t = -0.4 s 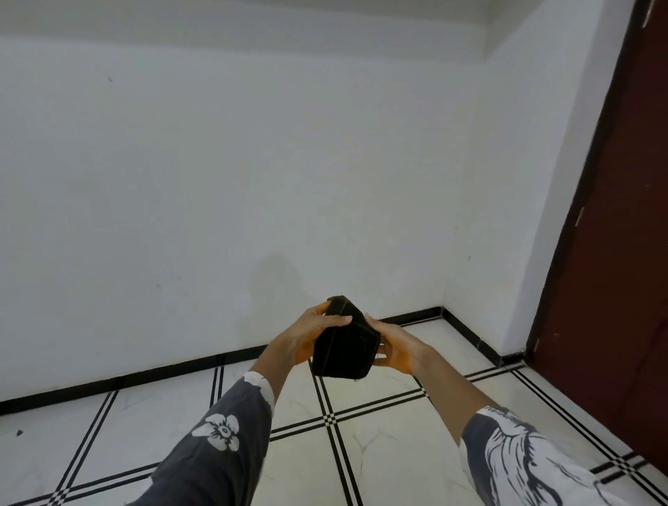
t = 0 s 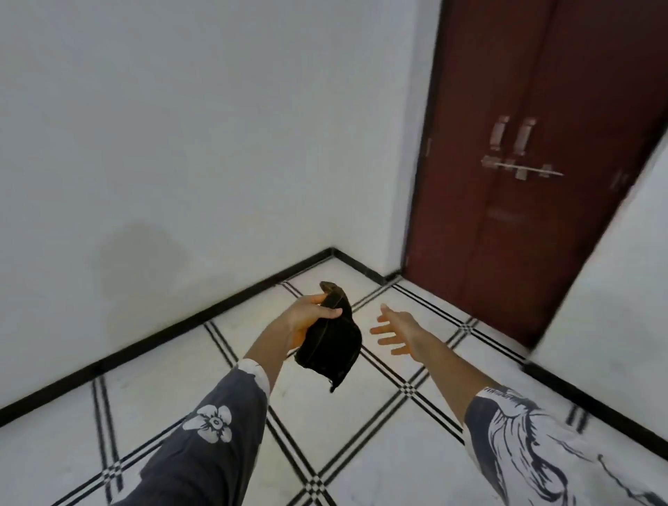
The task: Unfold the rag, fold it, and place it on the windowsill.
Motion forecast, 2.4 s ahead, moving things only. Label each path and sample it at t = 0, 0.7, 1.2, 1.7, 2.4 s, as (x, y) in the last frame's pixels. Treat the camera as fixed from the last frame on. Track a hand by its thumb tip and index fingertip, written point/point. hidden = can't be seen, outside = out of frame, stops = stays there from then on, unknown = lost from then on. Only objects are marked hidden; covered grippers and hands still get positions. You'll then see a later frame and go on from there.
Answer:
black cloth rag: (331, 339) outside outside outside outside
left hand: (341, 315)/(343, 308) outside outside outside outside
right hand: (381, 304)/(375, 321) outside outside outside outside

